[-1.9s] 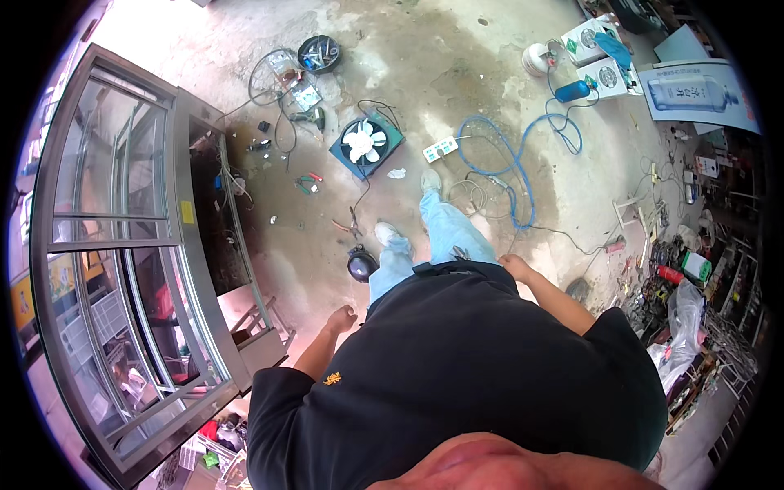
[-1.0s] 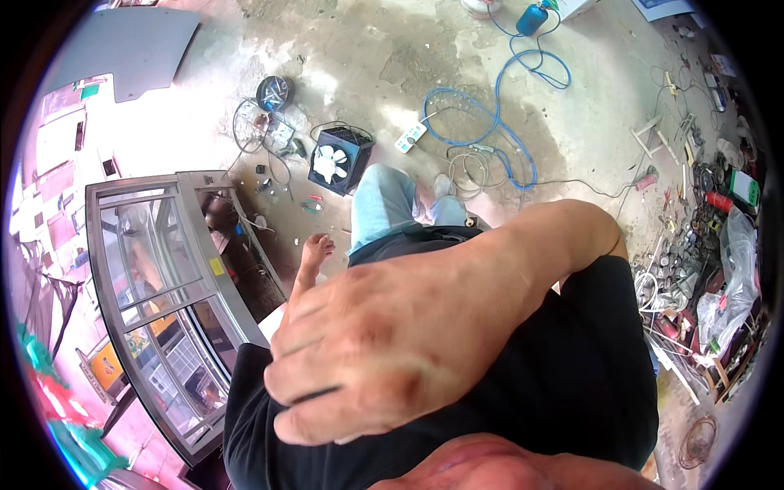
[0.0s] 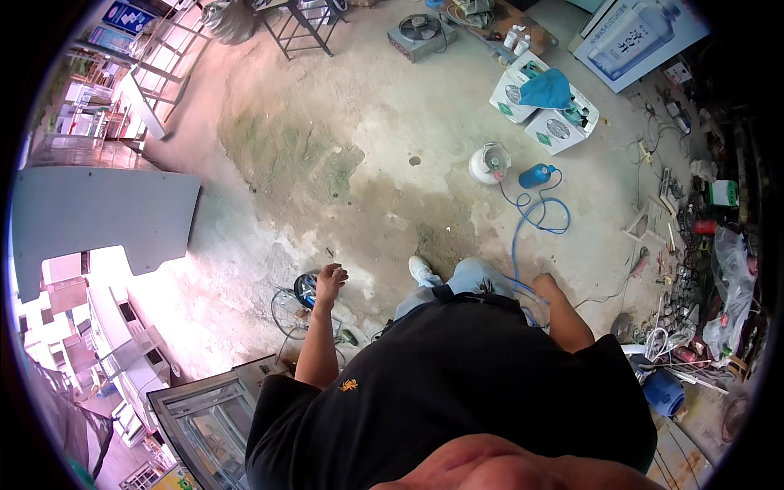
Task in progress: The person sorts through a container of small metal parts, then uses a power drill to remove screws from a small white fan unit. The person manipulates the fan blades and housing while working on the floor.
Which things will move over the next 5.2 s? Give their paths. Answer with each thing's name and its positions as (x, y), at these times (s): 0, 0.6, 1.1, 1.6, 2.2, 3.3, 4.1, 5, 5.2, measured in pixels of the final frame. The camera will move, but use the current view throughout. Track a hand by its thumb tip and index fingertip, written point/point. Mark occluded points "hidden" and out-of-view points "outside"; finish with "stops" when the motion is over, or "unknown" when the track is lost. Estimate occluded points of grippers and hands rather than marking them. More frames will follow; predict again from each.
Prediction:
left hand: (339, 268)/(341, 265) (312, 184)/(314, 188) (306, 118)/(308, 124) (308, 45)/(309, 47) outside outside outside outside outside
right hand: (531, 283)/(531, 285) (469, 123)/(468, 124) (455, 52)/(459, 53) (401, 23)/(405, 26) outside outside outside outside outside

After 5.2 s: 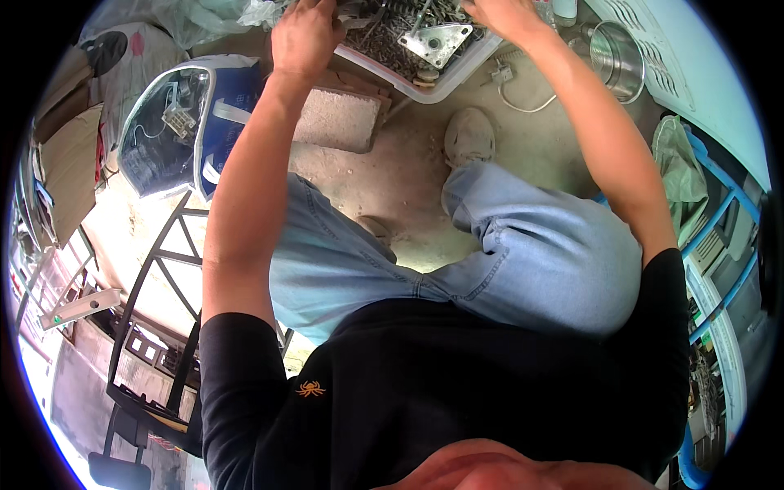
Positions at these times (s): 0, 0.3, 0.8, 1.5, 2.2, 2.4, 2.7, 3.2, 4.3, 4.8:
triangular metal plate with holes: (436, 43) (416, 49) (410, 51) hidden hidden hidden hidden hidden (411, 52) (407, 43)
left hand: (338, 24)/(333, 10) (313, 13)/(311, 14) (308, 35)/(305, 14) (307, 80)/(305, 66) (315, 82)/(313, 69) (315, 80)/(314, 68) (326, 72)/(325, 61) (315, 36)/(339, 38) (320, 36)/(344, 34) (321, 48)/(342, 39)
right hand: (471, 2)/outside (415, 42)/(415, 34) (407, 41)/(403, 34) (405, 44)/(397, 38) (401, 46)/(399, 43) (398, 45)/(393, 42) (399, 46)/(397, 38) (395, 39)/(390, 33) (370, 28)/(376, 26) (425, 62)/(420, 58)

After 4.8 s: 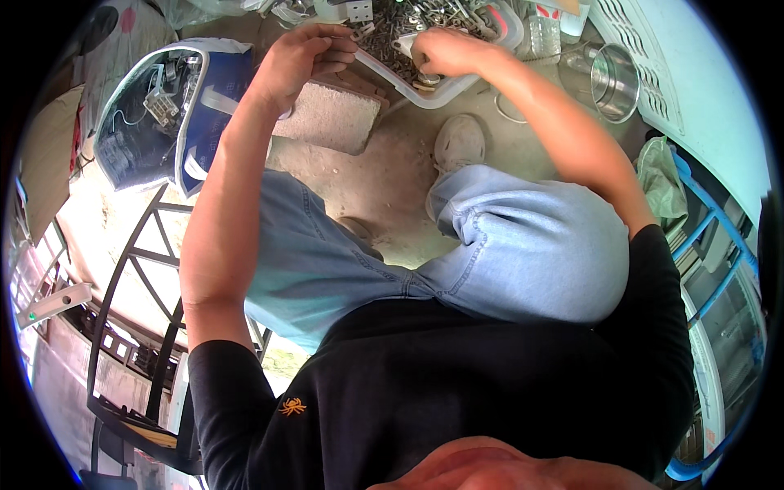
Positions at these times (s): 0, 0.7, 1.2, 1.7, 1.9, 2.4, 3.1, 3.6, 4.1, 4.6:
triangular metal plate with holes: (410, 44) (449, 36) (448, 36) (445, 36) (445, 36) (421, 54) (461, 16) (476, 19) stops
small metal screw: hidden hidden hidden hidden (340, 71) (330, 56) hidden hidden hidden hidden
left hand: (324, 40)/(346, 33) (310, 39)/(332, 34) (317, 40)/(338, 38) (323, 41)/(342, 42) (339, 41)/(358, 53) (340, 32)/(355, 44) (337, 32)/(354, 40) (330, 35)/(348, 41) (325, 37)/(343, 41) (335, 36)/(352, 40)
right hand: (424, 65)/(419, 60) (398, 48)/(393, 40) (405, 49)/(407, 43) (391, 59)/(392, 52) (362, 60)/(360, 49) (434, 57)/(423, 22) (482, 28)/(485, 5) (431, 57)/(418, 45) (430, 71)/(418, 59) (424, 72)/(418, 59)

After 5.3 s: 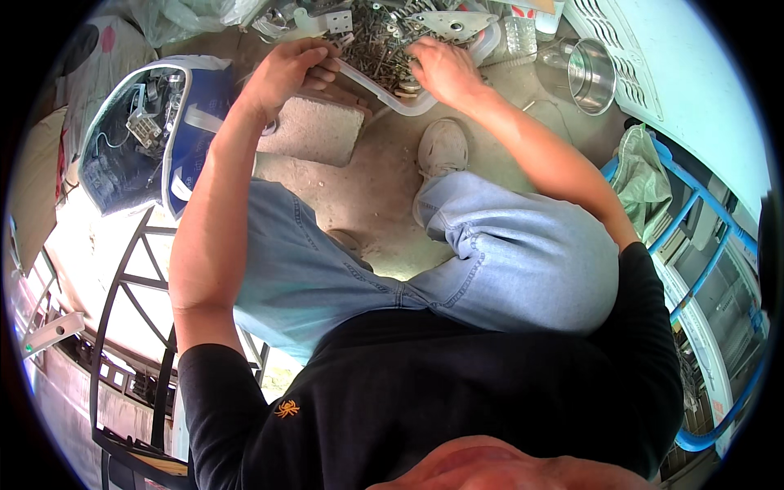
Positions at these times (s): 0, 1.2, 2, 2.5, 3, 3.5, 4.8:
right hand: (415, 66)/(413, 57) (415, 60)/(421, 52) (410, 53)/(404, 54) (406, 50)/(404, 51) (395, 54)/(392, 48) (409, 55)/(406, 51) (432, 61)/(424, 52)

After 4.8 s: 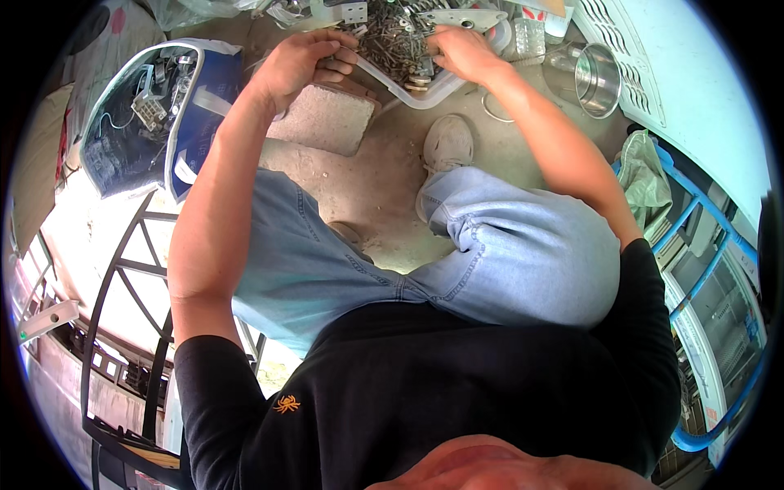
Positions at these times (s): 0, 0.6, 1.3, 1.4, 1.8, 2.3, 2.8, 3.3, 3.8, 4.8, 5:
right hand: (443, 57)/(436, 48) (458, 42)/(450, 35) (445, 46)/(441, 37) (439, 49)/(436, 38) (430, 52)/(428, 42) (410, 57)/(411, 46) (424, 48)/(423, 34) (413, 27)/(412, 10) (428, 17)/(428, 5) (400, 78)/(401, 70) (408, 71)/(415, 55)

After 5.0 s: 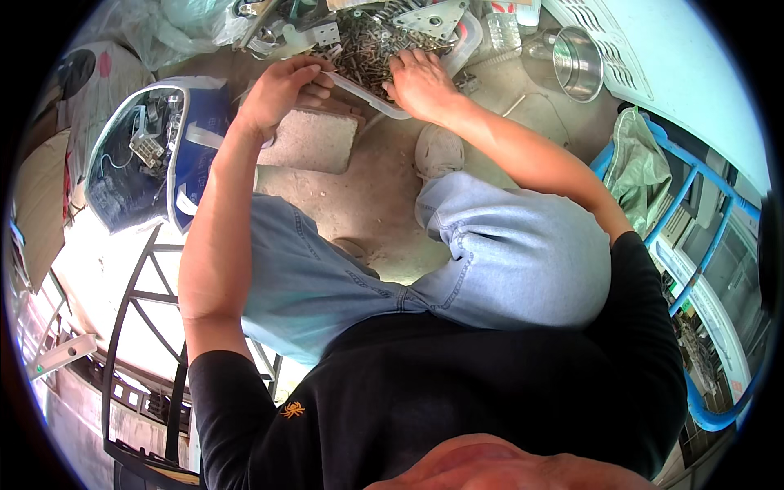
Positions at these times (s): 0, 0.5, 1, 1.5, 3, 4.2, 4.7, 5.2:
small metal screw: hidden hidden hidden hidden hidden (402, 49) (337, 52) (337, 50)
left hand: (315, 67)/(330, 69) (317, 66)/(331, 69) (313, 66)/(328, 70) (316, 66)/(332, 69) (311, 68)/(328, 69) (312, 67)/(328, 68) (330, 56)/(346, 60) (332, 52)/(339, 58)
right hand: (388, 84)/(393, 67) (377, 99)/(365, 89) (425, 55)/(415, 46) (407, 48)/(409, 47) (408, 51)/(406, 48) (409, 51)/(407, 44) (343, 53)/(345, 46) (363, 41)/(360, 40)

